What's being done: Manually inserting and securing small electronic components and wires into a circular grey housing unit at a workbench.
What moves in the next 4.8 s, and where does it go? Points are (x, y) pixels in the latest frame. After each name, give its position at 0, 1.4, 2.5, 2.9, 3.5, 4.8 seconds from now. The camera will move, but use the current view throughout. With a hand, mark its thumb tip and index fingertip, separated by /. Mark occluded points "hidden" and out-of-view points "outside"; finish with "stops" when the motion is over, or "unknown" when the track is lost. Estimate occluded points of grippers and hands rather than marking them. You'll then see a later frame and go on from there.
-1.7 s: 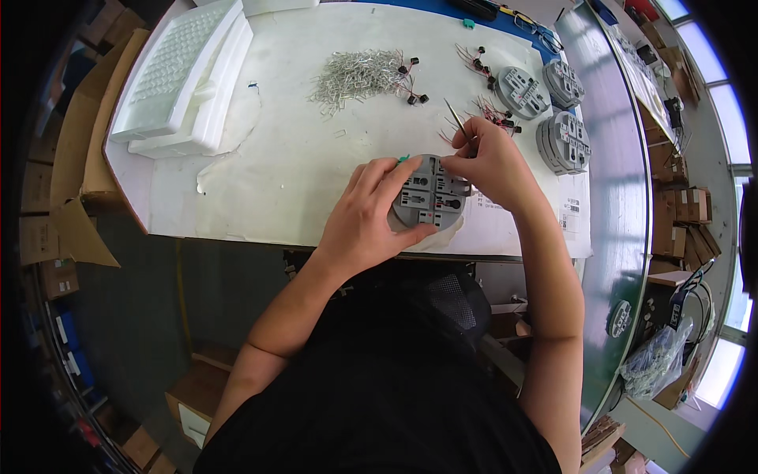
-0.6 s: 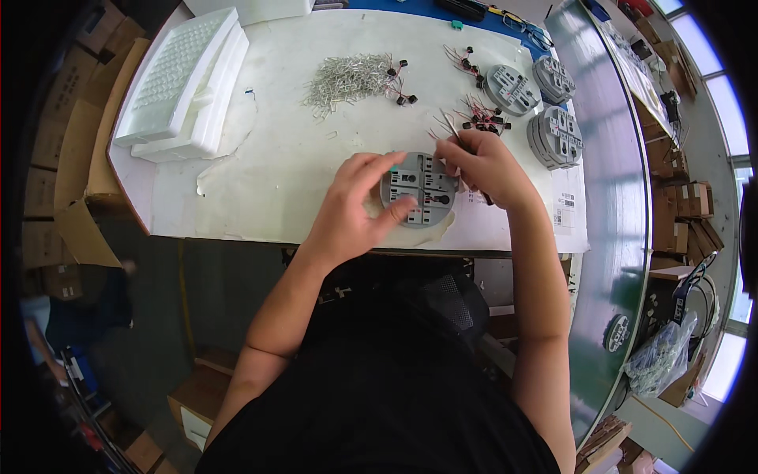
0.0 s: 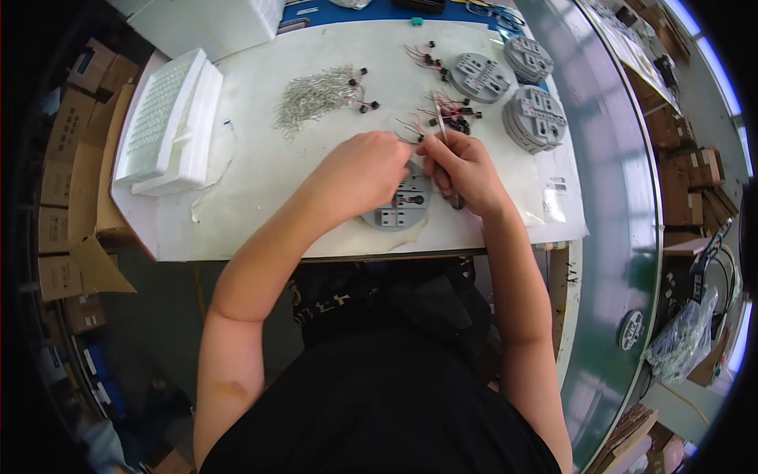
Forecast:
round grey housing: (398, 198) (343, 196) (349, 194) (345, 195) (357, 191) (656, 162)
metal tweezers: (444, 140) (398, 195) (398, 198) (390, 193) (398, 192) hidden
left hand: (401, 173)/(400, 156) (394, 235)/(366, 161) (396, 237)/(365, 164) (396, 235)/(364, 160) (389, 235)/(365, 166) (336, 197)/(339, 190)
right hand: (426, 135)/(418, 154) (398, 196)/(426, 206) (401, 197)/(428, 204) (398, 196)/(424, 202) (407, 202)/(422, 199) (653, 157)/(659, 160)

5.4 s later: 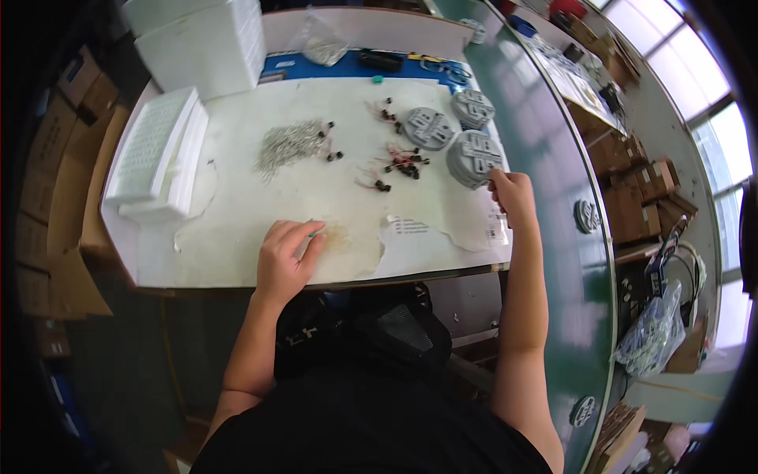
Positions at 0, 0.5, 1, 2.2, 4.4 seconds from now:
round grey housing: (478, 154) (418, 186) (344, 243) (340, 236) (346, 240)
metal tweezers: hidden hidden (408, 186) (403, 253) (374, 155)
small green block: hidden (291, 225) (323, 207) (341, 238) (330, 201)
black buzzer with red wires: (379, 185) (379, 185) (379, 185) (364, 248) (363, 243)
left hand: (318, 236)/(317, 225) (316, 253)/(301, 216) (346, 273)/(335, 203) (352, 263)/(349, 244) (355, 243)/(341, 199)
right hand: (491, 168)/(492, 189) (450, 195)/(454, 212) (394, 188)/(404, 182) (367, 254)/(368, 244) (357, 139)/(358, 161)

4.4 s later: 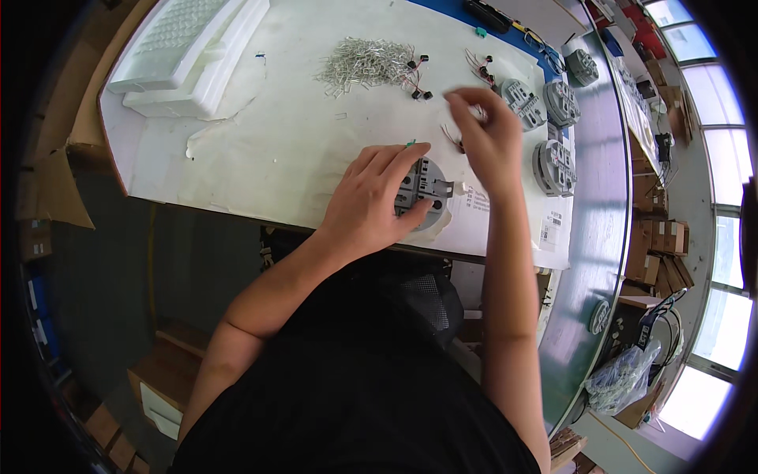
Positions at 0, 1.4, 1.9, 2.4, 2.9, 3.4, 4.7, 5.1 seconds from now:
round grey housing: (415, 194) (417, 190) (415, 191) (417, 198) (422, 198) (433, 201) (415, 189) (415, 188)
metal tweezers: (478, 114) (448, 140) (431, 177) (432, 174) (437, 215) hidden (413, 197) (410, 196)
small green block: (411, 145) (397, 177) (402, 157) (403, 161) (423, 168) (425, 164) hidden hidden
left hand: (422, 200)/(427, 147) (396, 189)/(404, 164) (405, 174)/(411, 153) (400, 170)/(410, 152) (421, 176)/(429, 157) (428, 219)/(447, 158) (409, 236)/(399, 147) (404, 235)/(401, 145)
right hand: (468, 89)/(455, 112) (424, 153)/(442, 143) (430, 184)/(430, 165) (432, 181)/(426, 162) (438, 209)/(442, 189) (490, 210)/(483, 205) (419, 199)/(438, 214) (415, 199)/(436, 212)

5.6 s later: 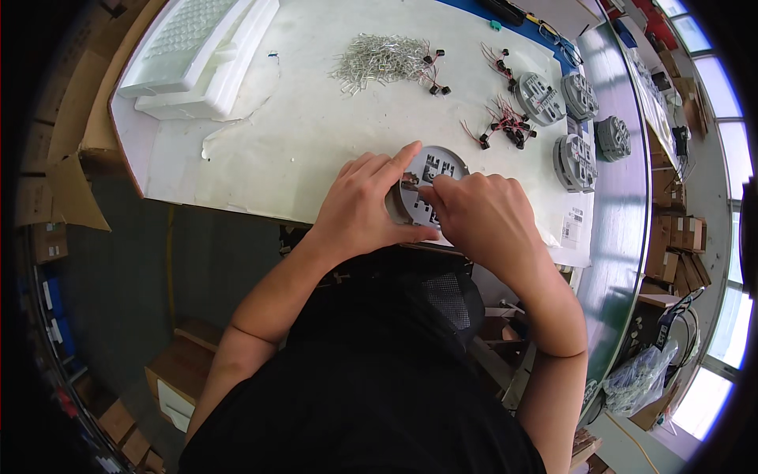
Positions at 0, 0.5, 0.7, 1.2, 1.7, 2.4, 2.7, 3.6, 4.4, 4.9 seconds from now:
round grey housing: (434, 186) (435, 184) (431, 181) (629, 245) (641, 280) stops
round grey housing: (578, 162) (578, 162) (578, 162) (578, 162) (578, 162) (578, 162) (578, 162) (428, 167) (433, 181) (433, 181)
stack of round grey housings: (611, 139) (611, 139) (611, 139) (611, 139) (666, 183) (573, 93) (556, 93) (547, 97) stops
metal tweezers: (422, 188) (418, 214) (417, 224) hidden hidden hidden hidden (452, 175) (515, 210) (507, 223)
small green block: hidden hidden hidden hidden hidden hidden (372, 158) (364, 161) (397, 180) (417, 192)
black buzzer with red wires: (483, 141) (483, 141) (483, 141) (483, 141) (483, 141) (483, 141) (483, 141) (483, 141) (468, 209) (454, 200)
left hand: (435, 238)/(415, 144) (415, 225)/(414, 145) (395, 194)/(402, 161) (359, 165)/(373, 154) (364, 163)/(373, 156) (375, 165)/(382, 157) (368, 156)/(376, 147) (366, 162)/(372, 147) (426, 173)/(431, 154) (440, 203)/(440, 193)
right hand: (432, 197)/(446, 204) (447, 199)/(454, 190) (415, 237)/(430, 199) (630, 249)/(637, 261) (603, 151)/(629, 157) (548, 91)/(569, 72) (546, 97)/(565, 93) (442, 188)/(468, 159) (471, 203)/(467, 194) (447, 209)/(455, 192)

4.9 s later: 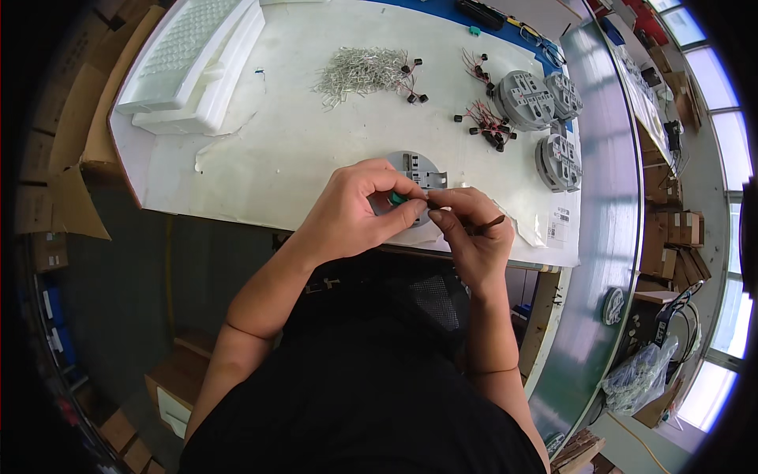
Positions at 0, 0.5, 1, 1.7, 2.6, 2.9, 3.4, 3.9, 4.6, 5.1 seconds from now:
round grey housing: (410, 184) (410, 184) (416, 188) (421, 199) (418, 204) (415, 204) (419, 205) stops
metal tweezers: (486, 225) (453, 192) (524, 180) (412, 77) (416, 93) (462, 124) (463, 158) (470, 148) (452, 160) (452, 156)
small green block: (396, 198) (401, 184) (406, 172) (415, 182) (382, 174) (369, 171) (405, 194) (404, 195) (413, 165) (413, 165)
black buzzer with red wires: (431, 204) (431, 197) (441, 217) stops
left hand: (418, 208)/(418, 198) (404, 199)/(406, 191) (416, 192)/(413, 164) (426, 208)/(427, 176) (416, 208)/(414, 177) (377, 183)/(377, 156) (406, 206)/(409, 185) (407, 207)/(408, 184) (414, 176)/(421, 155) (411, 175)/(419, 154)
right hand: (427, 214)/(433, 197) (441, 202)/(439, 188) (497, 160)/(475, 187) (402, 93)/(408, 85) (412, 117)/(418, 107) (434, 148)/(442, 148) (438, 180)/(445, 179) (443, 167)/(453, 175) (430, 178)/(434, 181) (431, 181)/(435, 183)

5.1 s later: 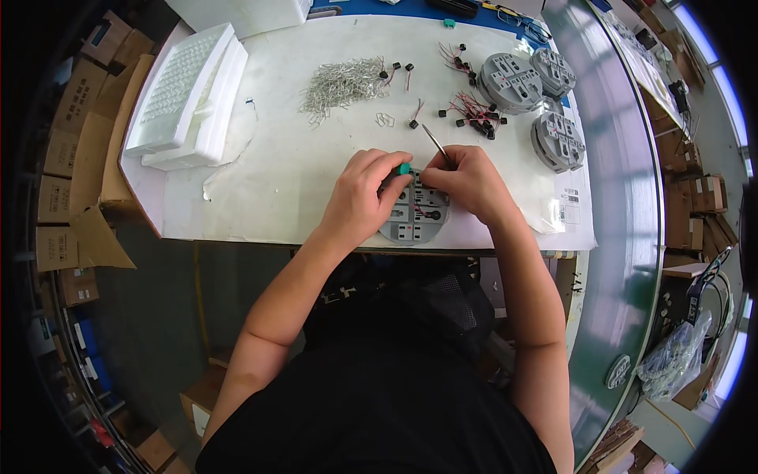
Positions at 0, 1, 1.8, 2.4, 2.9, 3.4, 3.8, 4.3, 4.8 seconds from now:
round grey housing: (415, 210) (415, 208) (410, 192) stops
metal tweezers: (444, 153) (450, 150) (457, 184) (417, 202) (413, 203) (415, 202) (414, 202) (414, 199) (405, 197)
left hand: (404, 178)/(407, 156) (414, 184)/(418, 164) (419, 227)/(397, 172) (415, 241)/(390, 158) (419, 242)/(389, 160) (413, 242)/(392, 158) (417, 242)/(391, 159) (415, 240)/(392, 159) (421, 242)/(391, 158)
right hand: (426, 181)/(432, 182) (428, 152)/(431, 177) (465, 180)/(460, 195) (423, 203)/(449, 214) (419, 204)/(445, 213) (419, 203)/(443, 211) (421, 203)/(443, 210) (420, 203)/(442, 211) (429, 211)/(439, 213)

